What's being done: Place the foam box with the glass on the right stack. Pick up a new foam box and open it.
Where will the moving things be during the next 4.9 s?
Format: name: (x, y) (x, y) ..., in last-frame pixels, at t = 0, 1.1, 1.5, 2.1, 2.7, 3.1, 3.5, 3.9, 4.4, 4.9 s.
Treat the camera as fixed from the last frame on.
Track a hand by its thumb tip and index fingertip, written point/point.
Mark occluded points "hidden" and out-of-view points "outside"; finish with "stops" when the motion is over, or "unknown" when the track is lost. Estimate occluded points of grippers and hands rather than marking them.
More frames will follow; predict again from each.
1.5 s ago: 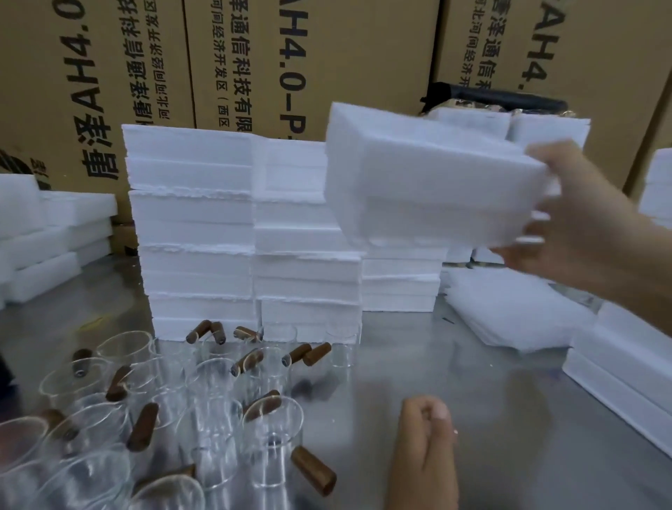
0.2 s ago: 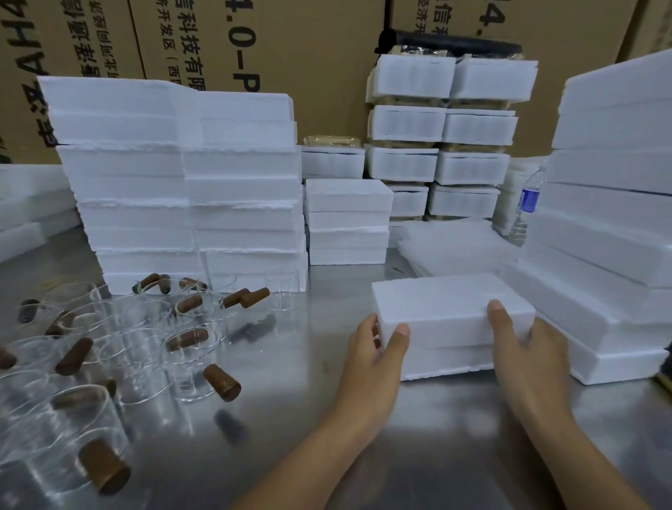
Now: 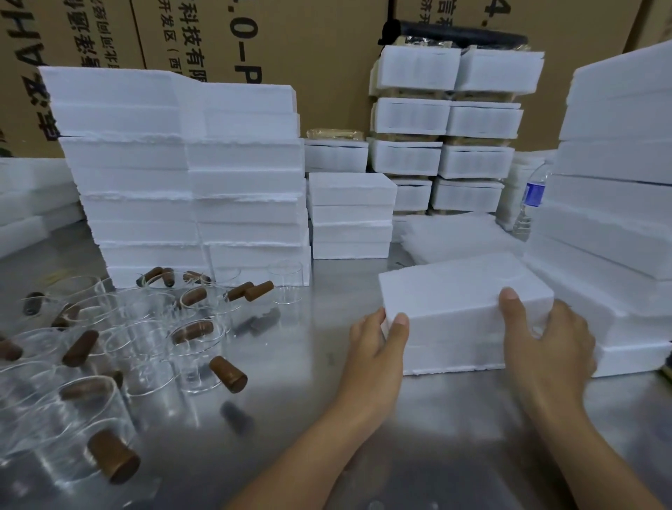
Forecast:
white foam box lid: (464, 294) (335, 330) stops
white foam box base: (454, 354) (453, 326) stops
glass cup with wooden handle: (198, 355) (198, 355) (234, 317) (286, 261) (317, 275) (296, 281) (310, 304) (303, 290) (297, 270) (284, 267)
bubble wrap bag: hidden hidden hidden hidden hidden hidden (456, 242) (451, 246) (371, 297) (313, 372)
left hand: (400, 312)/(412, 308) (275, 313)/(292, 332) (269, 318)/(290, 339) (263, 314)/(265, 306) (297, 280)/(309, 268) (281, 284)/(283, 267) (307, 300)/(306, 276) (307, 296)/(301, 271) (279, 277)/(307, 259) (265, 265)/(289, 251)
right hand: (511, 289)/(520, 301) (273, 335)/(276, 347) unknown

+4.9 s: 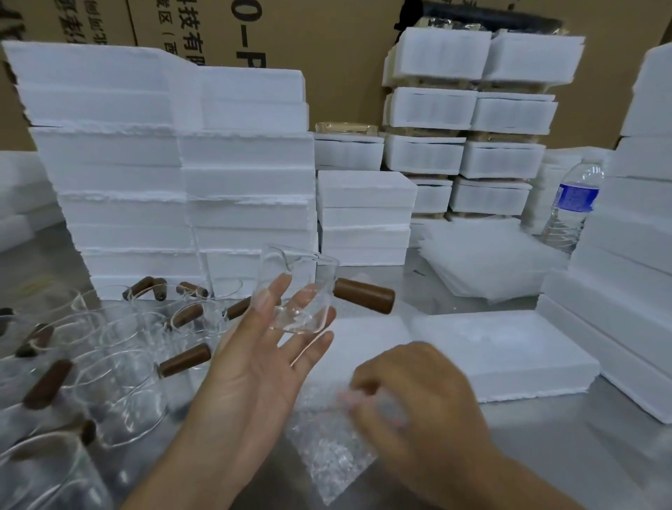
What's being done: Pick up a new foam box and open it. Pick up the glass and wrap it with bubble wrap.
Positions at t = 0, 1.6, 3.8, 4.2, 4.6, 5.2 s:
glass cup with wooden handle: (296, 289) (445, 254) (346, 312) (353, 316) (369, 320) (425, 358)
bubble wrap bag: (336, 431) (355, 371) (380, 298) (396, 294) (429, 299) (467, 333)
left hand: (278, 301)/(303, 271) (390, 324)/(387, 337) (327, 281)/(362, 280) (329, 290)/(375, 288) (357, 301)/(385, 288) (446, 368)/(428, 315)
right hand: (335, 387)/(349, 391) (470, 284)/(453, 302) (538, 237)/(491, 247) (450, 312)/(437, 315) (505, 289)/(494, 287) (523, 263)/(494, 254)

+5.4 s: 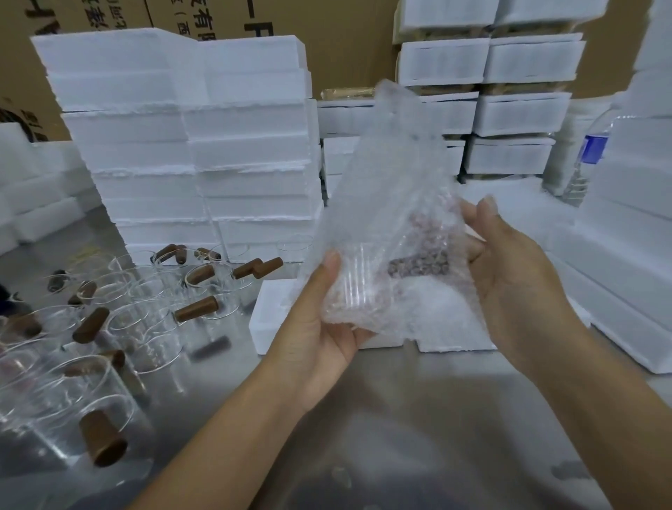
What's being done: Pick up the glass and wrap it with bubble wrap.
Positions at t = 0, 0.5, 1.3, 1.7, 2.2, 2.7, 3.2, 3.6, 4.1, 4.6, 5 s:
glass cup with wooden handle: (357, 279) (378, 289) (388, 300) (379, 306) (382, 302) (370, 300) (366, 300) (373, 306) (365, 305) (386, 322) (396, 315)
bubble wrap bag: (397, 231) (405, 244) (414, 261) (412, 268) (407, 273) (391, 280) (376, 289) (386, 296) (377, 299) (399, 319) (410, 314)
left hand: (347, 255)/(373, 244) (377, 270)/(369, 238) (405, 312)/(403, 269) (400, 316)/(399, 271) (414, 320)/(405, 268) (398, 316)/(390, 283) (405, 321)/(368, 243) (408, 329)/(395, 281) (403, 331)/(374, 244) (414, 347)/(410, 272) (425, 345)/(417, 274)
right hand: (479, 201)/(425, 199) (438, 237)/(417, 246) (439, 231)/(415, 246) (428, 242)/(418, 256) (401, 275)/(391, 294) (418, 254)/(404, 279) (406, 268)/(361, 306) (421, 254)/(405, 261) (399, 262)/(368, 290) (391, 308)/(398, 296) (397, 280)/(404, 266)

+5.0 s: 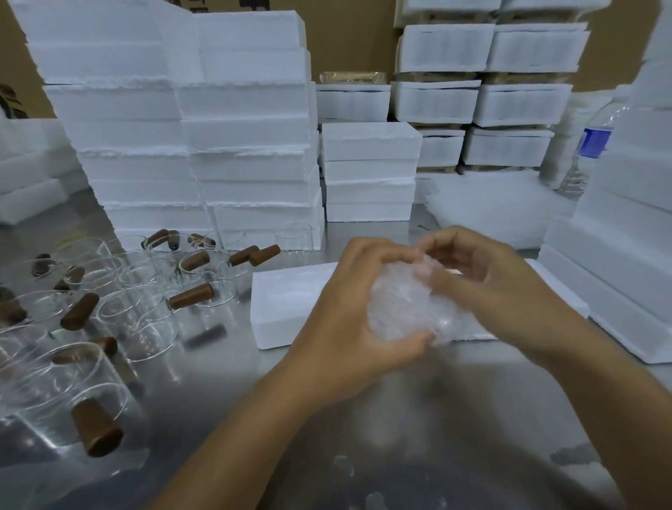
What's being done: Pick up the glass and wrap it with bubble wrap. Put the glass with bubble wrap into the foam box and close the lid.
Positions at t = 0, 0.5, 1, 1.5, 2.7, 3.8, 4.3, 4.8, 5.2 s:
white foam box lid: (297, 303) (297, 303) (297, 303) (297, 303) (293, 302) (410, 248) (395, 274) (398, 280) (400, 281)
white foam box base: (514, 297) (514, 297) (514, 297) (471, 326) (398, 334) (398, 334) (398, 334) (400, 339) (400, 341)
glass cup with wooden handle: (405, 303) (386, 273) (473, 230) (438, 278) (437, 283) (437, 283) hidden hidden hidden
bubble wrap bag: (412, 303) (392, 274) (465, 236) (436, 279) (439, 283) (439, 283) hidden hidden hidden
left hand: (431, 333)/(425, 261) (410, 289)/(379, 226) (473, 345)/(470, 272) (421, 337)/(430, 323) (350, 298)/(353, 283) (332, 226)/(320, 215) (314, 252)/(311, 281) (314, 262)/(334, 232) (317, 265)/(330, 235)
right hand: (405, 267)/(410, 254) (436, 254)/(422, 267) (521, 208)/(522, 219) (470, 256)/(469, 261) (507, 268)/(511, 260) (471, 228)/(453, 234) (443, 244)/(432, 253) (441, 248)/(432, 254) (444, 250)/(440, 240)

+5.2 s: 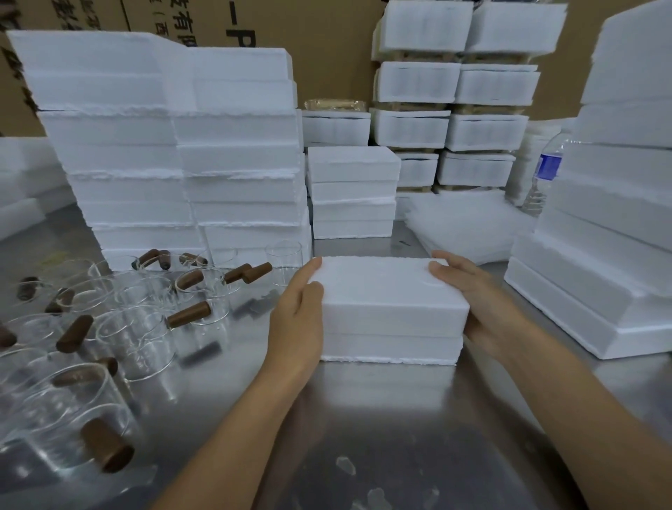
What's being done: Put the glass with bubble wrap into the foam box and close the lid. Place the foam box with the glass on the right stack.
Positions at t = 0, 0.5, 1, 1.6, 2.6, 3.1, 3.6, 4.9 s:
white foam box lid: (391, 294) (383, 301) (382, 296) (379, 287) (374, 257) (370, 265) (374, 263) (353, 117)
white foam box base: (391, 348) (377, 357) (376, 354) (378, 343) (367, 310) (362, 316) (372, 308) (355, 147)
left hand: (311, 281)/(322, 253) (300, 277)/(318, 293) (303, 278)/(313, 284) (322, 279)/(320, 278) (317, 266)/(317, 236) (304, 263)/(313, 253) (311, 261)/(317, 245) (318, 303)/(309, 292)
right hand: (426, 265)/(421, 256) (411, 359)/(442, 260) (403, 345)/(443, 241) (419, 271)/(414, 259) (419, 261)/(399, 253) (411, 261)/(401, 244) (416, 255)/(398, 254) (379, 94)/(380, 121)

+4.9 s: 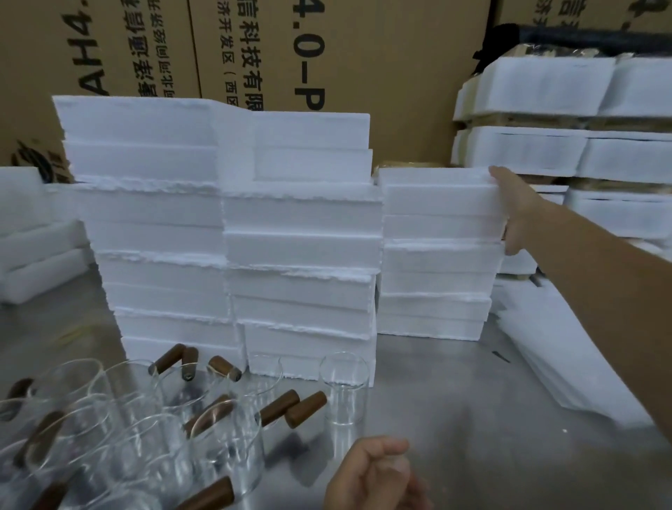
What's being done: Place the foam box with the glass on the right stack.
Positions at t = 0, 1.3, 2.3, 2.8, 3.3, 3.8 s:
white foam box base: (441, 228) (457, 239) stops
white foam box lid: (302, 208) (307, 200) (489, 445) (514, 479) (577, 466) (633, 479)
white foam box base: (302, 251) (303, 243) outside outside outside outside
left hand: (400, 501)/(383, 466) (418, 479)/(430, 483) (365, 444)/(371, 402) (436, 479)/(402, 426) outside/(473, 464) (458, 507)/outside
right hand: (483, 169)/(478, 199) (378, 272)/(352, 190) outside/(585, 498) outside/(649, 509) outside outside

